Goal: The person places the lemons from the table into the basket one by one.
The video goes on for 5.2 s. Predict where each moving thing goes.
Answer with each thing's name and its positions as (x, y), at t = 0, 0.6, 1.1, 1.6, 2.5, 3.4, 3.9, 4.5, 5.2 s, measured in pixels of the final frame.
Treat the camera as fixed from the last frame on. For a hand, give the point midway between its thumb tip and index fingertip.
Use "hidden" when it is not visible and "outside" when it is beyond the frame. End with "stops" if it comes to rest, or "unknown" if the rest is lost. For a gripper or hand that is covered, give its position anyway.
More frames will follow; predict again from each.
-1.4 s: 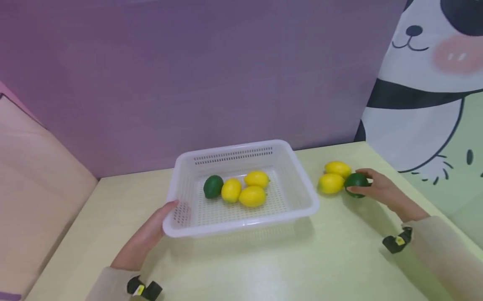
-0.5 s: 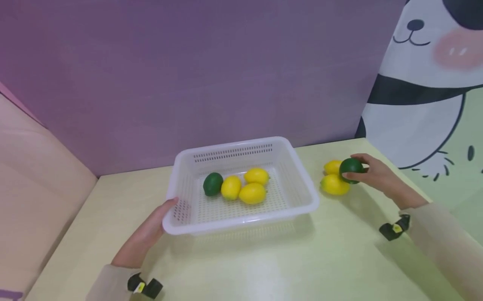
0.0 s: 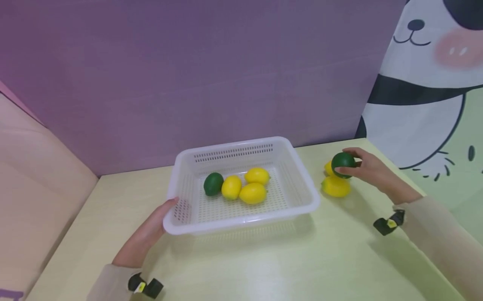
dark green lemon: (343, 165) (320, 160) (302, 165) (288, 173) (272, 191) (275, 196) (275, 200) (277, 200) (280, 201)
right hand: (339, 160) (316, 155) (298, 161) (283, 169) (266, 189) (269, 197) (269, 201) (270, 200) (273, 178)

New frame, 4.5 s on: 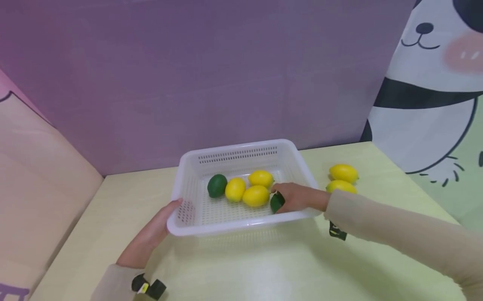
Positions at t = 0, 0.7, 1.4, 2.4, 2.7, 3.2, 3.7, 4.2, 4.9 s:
right hand: (274, 202) (278, 180) (315, 144) (338, 160) (338, 165) (333, 169) (334, 171) (334, 171) (331, 162)

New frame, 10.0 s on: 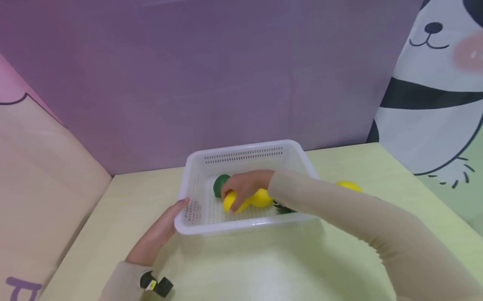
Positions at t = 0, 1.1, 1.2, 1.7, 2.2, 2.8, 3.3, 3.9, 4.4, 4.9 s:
yellow lemon: (236, 201) (244, 212) stops
yellow lemon: (349, 188) (349, 188) (349, 188) (349, 188) (349, 188) (349, 188) (349, 188) (349, 188) (349, 188) (334, 194)
right hand: (229, 208) (237, 220) (237, 220) (238, 219) (239, 208) (259, 181) (295, 155) (327, 159) (332, 177) (333, 187)

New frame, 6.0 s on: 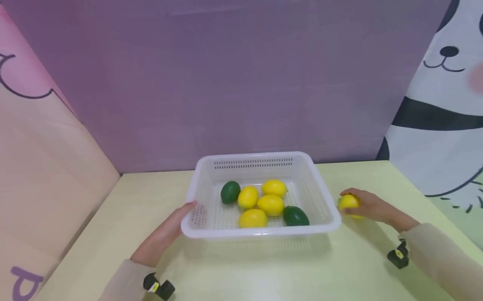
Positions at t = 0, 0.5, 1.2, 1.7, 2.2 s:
yellow lemon: (352, 206) (349, 185) (317, 167) (285, 158) (261, 164)
right hand: (342, 203) (337, 183) (306, 165) (274, 161) (250, 166)

